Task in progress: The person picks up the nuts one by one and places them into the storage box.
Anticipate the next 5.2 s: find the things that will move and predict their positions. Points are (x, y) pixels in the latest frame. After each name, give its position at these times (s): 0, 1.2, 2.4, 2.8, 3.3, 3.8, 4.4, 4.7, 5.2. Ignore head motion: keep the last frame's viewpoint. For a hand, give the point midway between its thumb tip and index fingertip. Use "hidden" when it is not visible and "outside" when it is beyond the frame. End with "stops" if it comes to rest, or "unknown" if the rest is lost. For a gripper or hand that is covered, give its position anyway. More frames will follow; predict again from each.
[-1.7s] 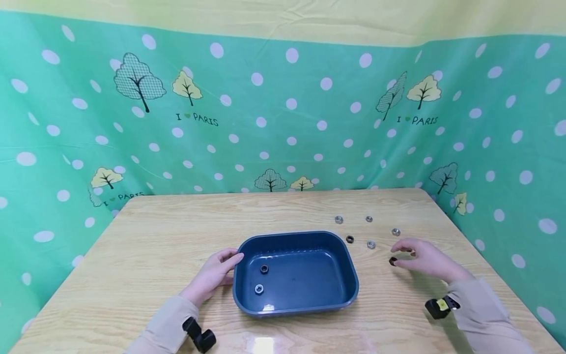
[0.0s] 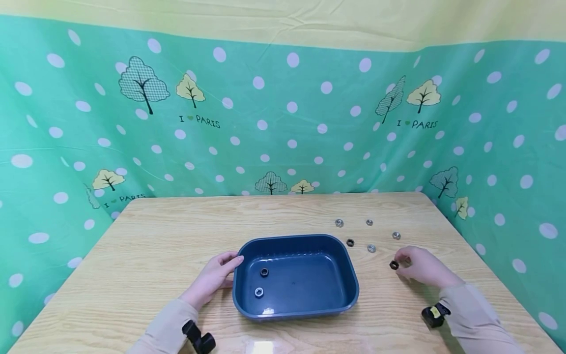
black hex nut: (394, 265) (393, 265) (394, 259) (395, 256) (393, 253) (390, 250) (385, 247) (381, 245) (370, 240)
right hand: (396, 271) (395, 272) (395, 266) (394, 262) (393, 259) (390, 255) (385, 253) (381, 250) (370, 243)

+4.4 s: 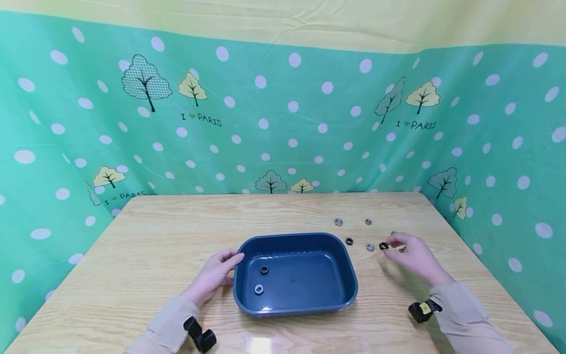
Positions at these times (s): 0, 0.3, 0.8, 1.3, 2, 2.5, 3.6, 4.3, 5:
black hex nut: (384, 246) (380, 243) (369, 238) (359, 233) (341, 227) (323, 222) (281, 230) (274, 244) (274, 264)
right hand: (384, 251) (380, 248) (369, 242) (359, 236) (340, 229) (323, 225) (279, 233) (271, 250) (272, 268)

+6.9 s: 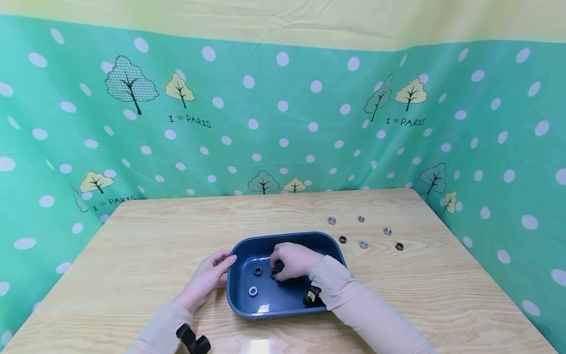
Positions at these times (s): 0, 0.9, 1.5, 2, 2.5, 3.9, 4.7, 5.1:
right hand: (270, 277) (268, 264) (264, 255) (276, 245) (307, 242) (372, 246) (396, 243) (400, 244)

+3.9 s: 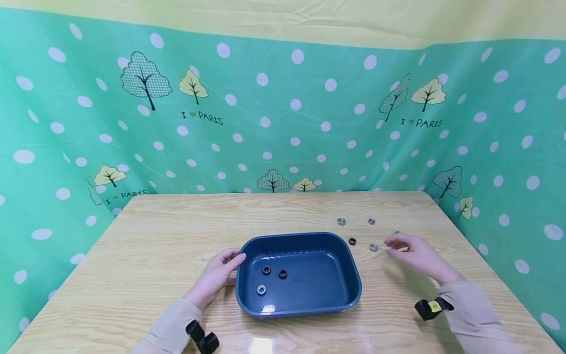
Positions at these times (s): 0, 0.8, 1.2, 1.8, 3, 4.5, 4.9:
right hand: (384, 249) (408, 247) (412, 248) (413, 252) (412, 255) (410, 253) (409, 250)

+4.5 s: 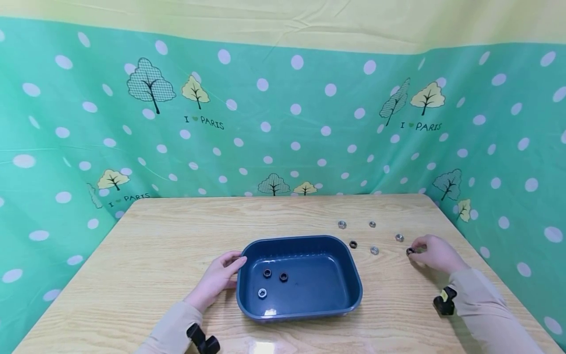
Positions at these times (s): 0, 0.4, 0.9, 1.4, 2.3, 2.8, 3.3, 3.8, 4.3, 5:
black hex nut: (410, 252) (411, 248) (408, 247) (403, 245) (389, 239) (380, 234) (370, 230) (357, 228) (349, 227) (320, 228)
right hand: (411, 256) (410, 253) (407, 251) (402, 249) (389, 242) (380, 238) (369, 234) (356, 232) (347, 230) (317, 232)

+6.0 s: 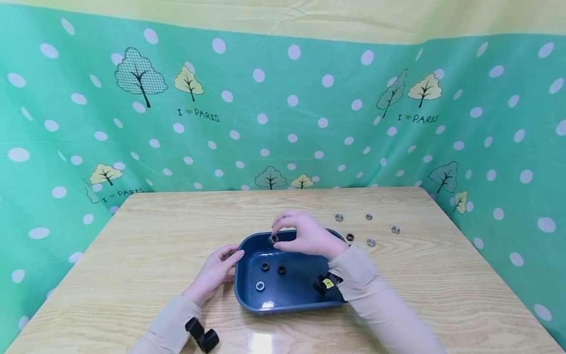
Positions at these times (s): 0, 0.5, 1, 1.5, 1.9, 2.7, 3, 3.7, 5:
black hex nut: (273, 239) (270, 249) (269, 261) (271, 269) (274, 277) (275, 283) stops
right hand: (269, 244) (265, 254) (265, 267) (266, 275) (270, 283) (274, 288) (273, 288) (273, 288) (268, 276)

